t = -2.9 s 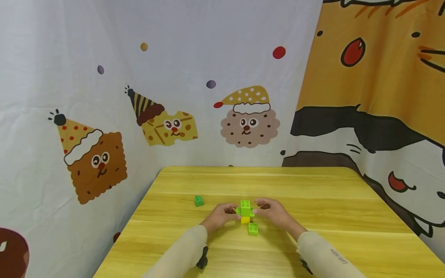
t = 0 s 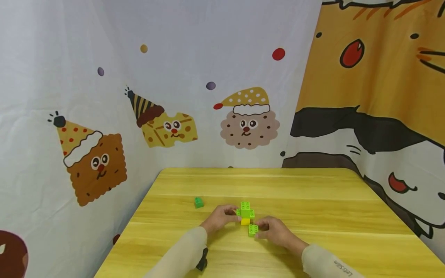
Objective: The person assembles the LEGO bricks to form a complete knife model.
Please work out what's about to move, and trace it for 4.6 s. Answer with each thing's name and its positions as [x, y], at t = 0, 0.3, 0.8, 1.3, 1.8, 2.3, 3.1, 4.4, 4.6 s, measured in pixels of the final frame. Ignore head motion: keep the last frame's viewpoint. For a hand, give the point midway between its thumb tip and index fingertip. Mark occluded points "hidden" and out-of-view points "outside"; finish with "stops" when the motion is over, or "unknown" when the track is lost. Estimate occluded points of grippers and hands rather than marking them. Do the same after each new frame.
lime green square brick: [253, 230] [253, 230] [253, 230] [254, 224] [255, 215] [254, 204] [245, 201] stops
right hand: [256, 232] [256, 232] [256, 230] [257, 225] [258, 217] [256, 207] [248, 203] stops

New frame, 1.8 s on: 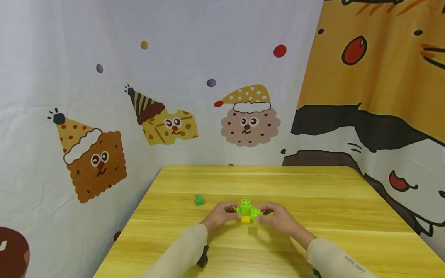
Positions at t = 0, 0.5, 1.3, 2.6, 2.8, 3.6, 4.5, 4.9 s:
lime green square brick: [255, 212] [254, 202] [246, 199] stops
right hand: [258, 214] [256, 205] [248, 200] [248, 200] [247, 200] stops

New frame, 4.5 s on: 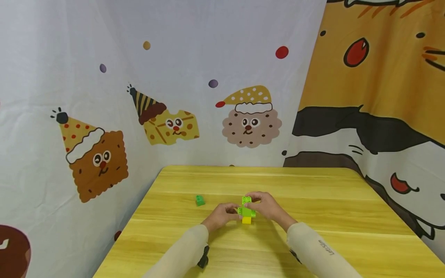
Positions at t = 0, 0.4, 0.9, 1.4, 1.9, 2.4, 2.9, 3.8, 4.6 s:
left hand: [244, 214] [243, 214] [244, 214] [244, 213] [244, 214] [233, 207] [217, 194] [200, 191] [199, 198]
right hand: [245, 202] [246, 202] [249, 201] [249, 202] [249, 204] [249, 204] [249, 204] [253, 212] [253, 213]

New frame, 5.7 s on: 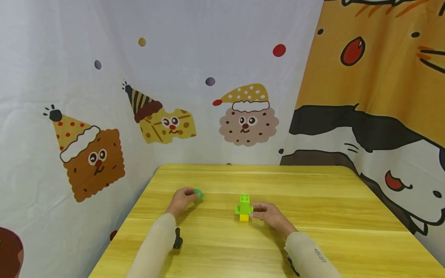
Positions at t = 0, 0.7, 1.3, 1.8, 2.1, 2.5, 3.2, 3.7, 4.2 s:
dark green sloped brick: [198, 195] [219, 183] [235, 187] [244, 193] stops
left hand: [199, 194] [219, 183] [236, 187] [245, 193] stops

